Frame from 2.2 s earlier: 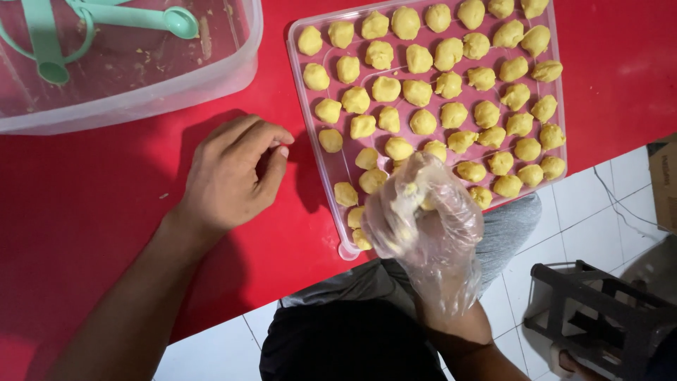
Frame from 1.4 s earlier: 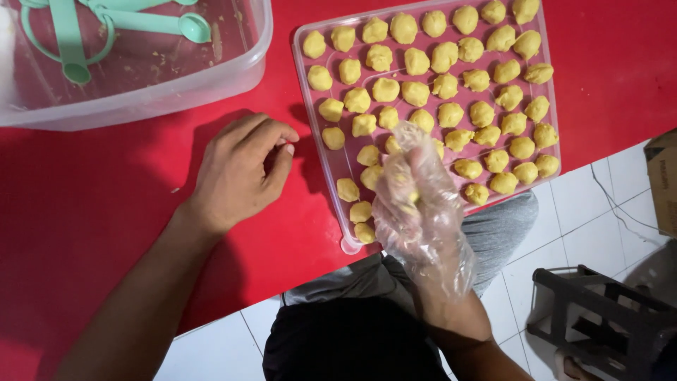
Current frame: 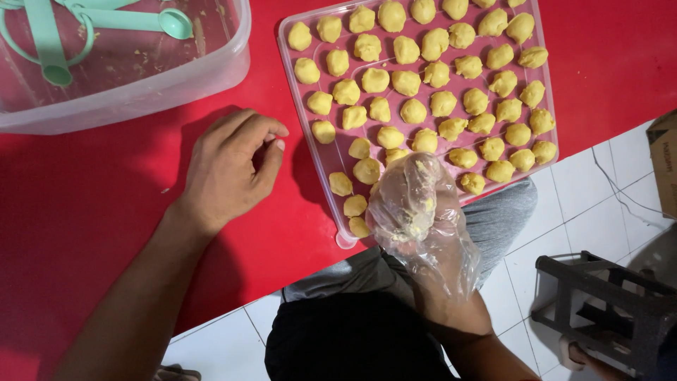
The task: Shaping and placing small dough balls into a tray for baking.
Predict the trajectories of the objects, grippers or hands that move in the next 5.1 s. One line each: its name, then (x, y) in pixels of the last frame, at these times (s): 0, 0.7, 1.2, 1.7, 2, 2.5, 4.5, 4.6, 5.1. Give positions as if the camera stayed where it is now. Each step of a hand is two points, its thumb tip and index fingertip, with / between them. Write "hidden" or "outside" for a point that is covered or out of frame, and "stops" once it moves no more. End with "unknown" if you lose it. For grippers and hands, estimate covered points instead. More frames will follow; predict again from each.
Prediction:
small yellow dough ball: hidden (445, 170) (377, 174) (332, 162) (324, 157) (324, 161) stops
right hand: (423, 149)/(398, 137) (456, 168)/(460, 94) (365, 177)/(361, 157) (338, 176)/(329, 143) (340, 157)/(329, 130) (329, 162)/(321, 146) (342, 180)/(343, 173) (334, 187)/(327, 174) (330, 186)/(339, 160)

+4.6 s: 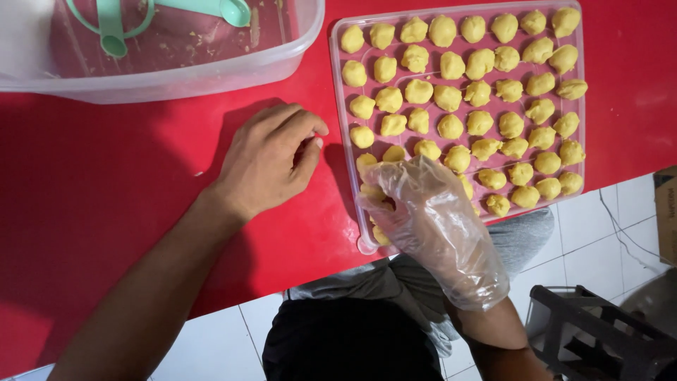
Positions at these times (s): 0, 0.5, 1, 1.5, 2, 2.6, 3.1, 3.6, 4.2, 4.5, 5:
small yellow dough ball: (371, 192) (375, 187) (471, 195) hidden hidden hidden (448, 174) (454, 183) (461, 195) (456, 198) hidden
right hand: (371, 189)/(368, 175) (367, 187)/(386, 163) (449, 233)/(470, 215) (495, 180)/(480, 199) (498, 157)/(477, 193) (488, 170)/(467, 196) (450, 187)/(448, 141) (458, 184)/(445, 203) (469, 171)/(444, 198) (466, 177)/(443, 196) (457, 197)/(429, 204)

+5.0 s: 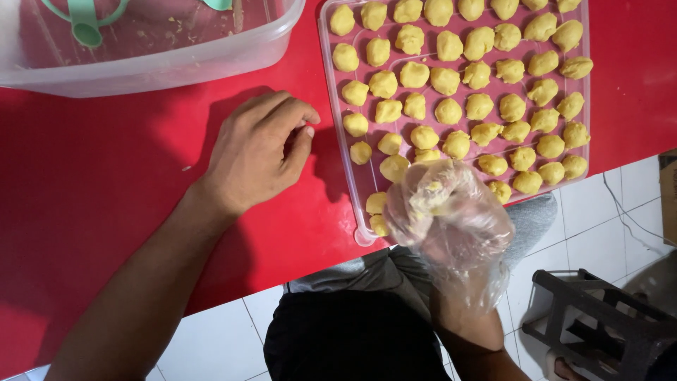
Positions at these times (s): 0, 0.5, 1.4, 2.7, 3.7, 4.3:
small yellow dough ball: hidden hidden (373, 206) (364, 189) stops
right hand: (452, 192)/(423, 200) (483, 173)/(442, 195) (370, 195)/(368, 167) (412, 168)/(414, 152) (409, 159)/(415, 141) (379, 182)/(386, 155)

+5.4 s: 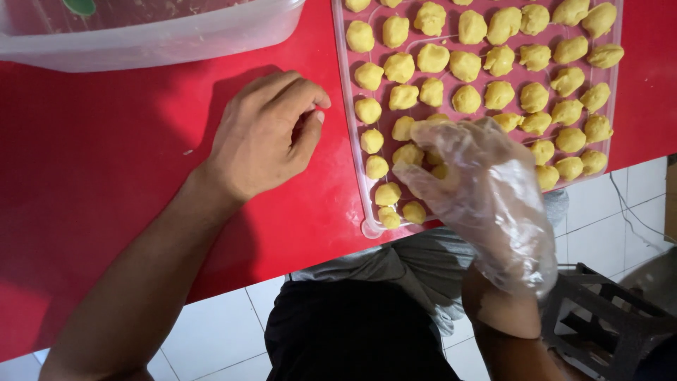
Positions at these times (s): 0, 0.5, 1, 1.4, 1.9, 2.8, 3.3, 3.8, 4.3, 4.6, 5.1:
small yellow dough ball: (387, 194) (388, 194) (393, 195) (487, 197) (470, 178) (484, 189) (494, 197) (484, 201) (474, 206) (468, 209) (484, 209)
right hand: (399, 155)/(420, 125) (452, 152)/(410, 169) (395, 206)/(394, 189) (482, 207)/(483, 176) (478, 184)/(473, 141) (522, 183)/(487, 205) (513, 195)/(480, 215) (503, 201)/(495, 226) (456, 227)/(451, 215) (447, 242)/(458, 203) (471, 219)/(449, 192)

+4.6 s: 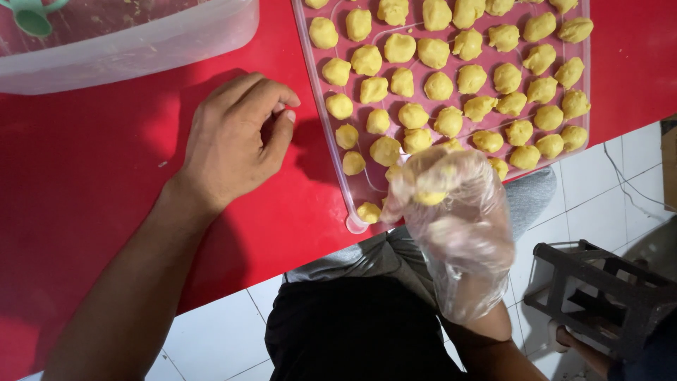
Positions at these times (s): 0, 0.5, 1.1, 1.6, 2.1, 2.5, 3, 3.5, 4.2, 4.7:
small yellow dough ball: (431, 195) (448, 193) (429, 216) hidden hidden hidden hidden (428, 199) (408, 150) (512, 181)
left hand: (284, 109)/(291, 108) (284, 111)/(291, 109) (283, 116)/(291, 109) (282, 104)/(282, 100) (275, 96)/(278, 95) (277, 100)/(280, 99) (277, 100)/(281, 100) (281, 100)/(283, 95) stops
right hand: (419, 230)/(420, 190) (439, 205)/(417, 180) (418, 204)/(395, 220) (393, 271)/(378, 291) (508, 288)/(496, 312) (484, 213)/(468, 214) (478, 192)/(470, 207) (461, 164)/(398, 192) (412, 148)/(381, 125) (541, 188)/(529, 137)

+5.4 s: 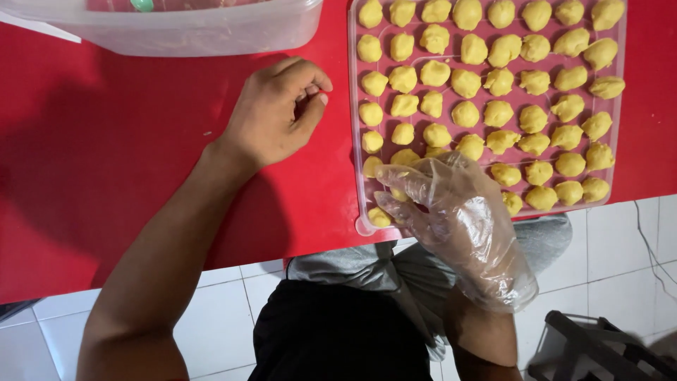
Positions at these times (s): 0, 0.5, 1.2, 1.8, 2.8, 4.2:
small yellow dough ball: (400, 193) (393, 196) (375, 193) stops
right hand: (461, 159)/(381, 182) (395, 189)/(398, 180) (385, 189)/(382, 183) (365, 221)/(371, 199) (368, 211)/(388, 215) (501, 174)/(482, 184)

